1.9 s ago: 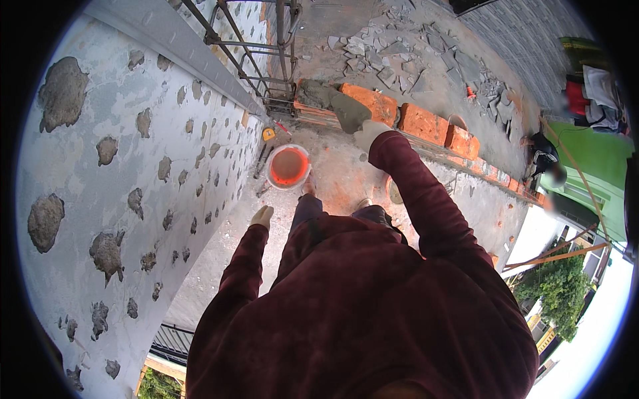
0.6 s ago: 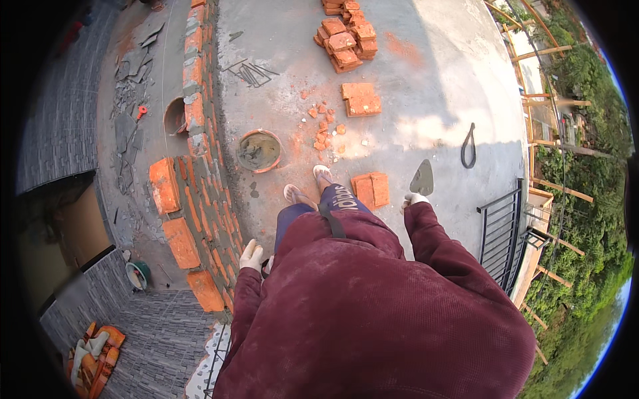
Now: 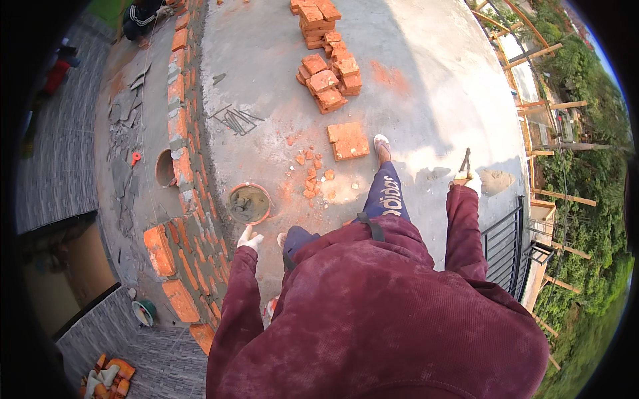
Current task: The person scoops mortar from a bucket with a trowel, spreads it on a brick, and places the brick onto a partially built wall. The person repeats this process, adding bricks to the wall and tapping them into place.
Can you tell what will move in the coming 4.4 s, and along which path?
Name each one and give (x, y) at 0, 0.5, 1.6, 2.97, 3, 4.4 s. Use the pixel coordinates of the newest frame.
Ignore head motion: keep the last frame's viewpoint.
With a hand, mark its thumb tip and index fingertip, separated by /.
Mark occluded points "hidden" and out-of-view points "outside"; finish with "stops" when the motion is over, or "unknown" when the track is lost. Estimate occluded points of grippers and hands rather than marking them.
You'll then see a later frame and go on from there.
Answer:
steel trowel with wooden handle: (466, 165) (386, 119) (395, 62) (372, 10) (371, 11) (305, 31)
broken orange brick: hidden hidden (361, 84) (363, 46) (366, 47) (326, 90)
left hand: (262, 236)/(249, 225) (340, 106)/(327, 107) (351, 79)/(358, 82) (361, 37)/(358, 44) (361, 35)/(357, 42) (318, 104)/(309, 84)
right hand: (466, 168)/(462, 170) (378, 128)/(380, 131) (410, 85)/(407, 79) (401, 22)/(400, 19) (399, 25)/(398, 21) (343, 71)/(332, 68)

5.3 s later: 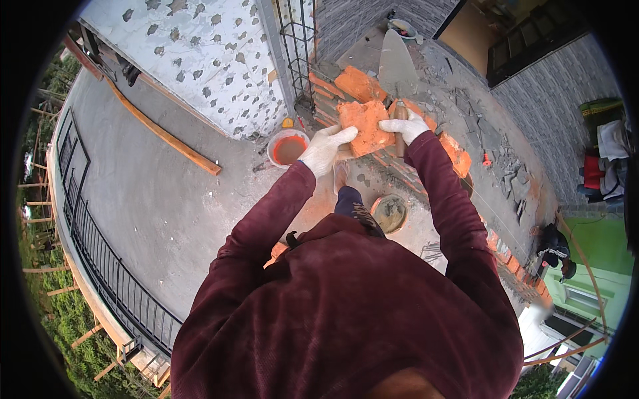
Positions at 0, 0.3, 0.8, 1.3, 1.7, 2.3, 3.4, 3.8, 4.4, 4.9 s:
steel trowel with wooden handle: (397, 72) (369, 29) (336, 39) (332, 45) (331, 48) (328, 50) (338, 62) (335, 59) (333, 62) (329, 115)
broken orange brick: (365, 127) (357, 74) (334, 73) (327, 75) (328, 78) (327, 78) (321, 76) (324, 76) (324, 75) (326, 65)
left hand: (354, 129)/(358, 125) (340, 69)/(337, 78) (317, 72)/(320, 83) (314, 75)/(312, 84) (317, 78)/(317, 84) (317, 78)/(314, 82) (325, 78)/(316, 82) (323, 78)/(318, 83) (321, 75)/(316, 82) (311, 65)/(316, 60)
right hand: (383, 124)/(385, 114) (369, 66)/(370, 61) (342, 65)/(342, 63) (336, 66)/(337, 63) (334, 70)/(336, 66) (332, 73)/(335, 68) (342, 87)/(349, 85) (334, 85)/(343, 83) (330, 88)/(340, 85) (343, 135)/(348, 132)

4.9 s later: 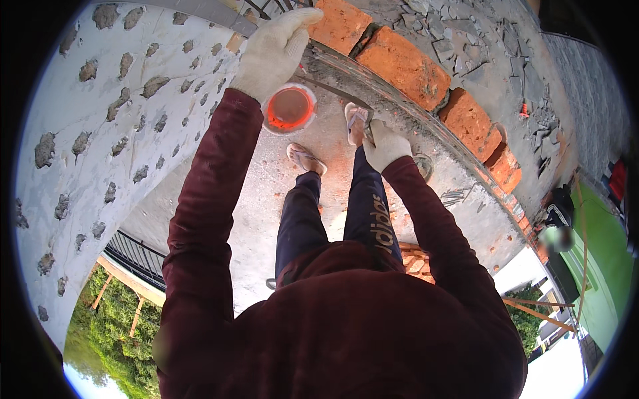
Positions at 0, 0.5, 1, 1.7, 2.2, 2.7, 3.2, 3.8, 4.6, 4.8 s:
steel trowel with wooden handle: (344, 97) (417, 142) (390, 12) (403, 42) (373, 19) (391, 22) (455, 73) (375, 43) (435, 155) (409, 236)
left hand: (304, 31)/(313, 17) (317, 32)/(339, 23) (346, 59)/(353, 26) (342, 58)/(356, 27) (349, 64)/(354, 29) (338, 93)/(331, 63) (269, 207)/(262, 194) (242, 224)/(237, 214) (259, 178)/(258, 163) (270, 180)/(268, 166)
right hand: (369, 135)/(376, 127) (409, 148)/(416, 141) (409, 67)/(413, 51) (427, 110)/(430, 81) (390, 73)/(397, 48) (425, 76)/(427, 59) (469, 143)/(471, 124) (377, 111)/(393, 96) (408, 197)/(418, 188) (385, 247)/(388, 248)

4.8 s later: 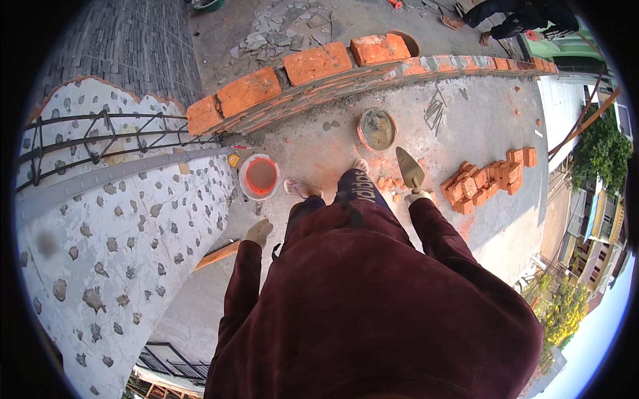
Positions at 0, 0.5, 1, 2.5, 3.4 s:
steel trowel with wooden handle: (410, 170) (402, 165) (385, 158) hidden (556, 189)
bucket of gray mortar: (376, 130) (376, 130) (377, 130) hidden (549, 161)
left hand: (269, 224)/(265, 219) (327, 216)/(312, 196) (333, 204)/(321, 181) (493, 77)/(486, 75) (503, 88)/(498, 85)
right hand: (403, 195)/(408, 193) (381, 174)/(383, 175) (373, 152)/(373, 153) (491, 217)/(489, 215) (553, 183)/(552, 183)

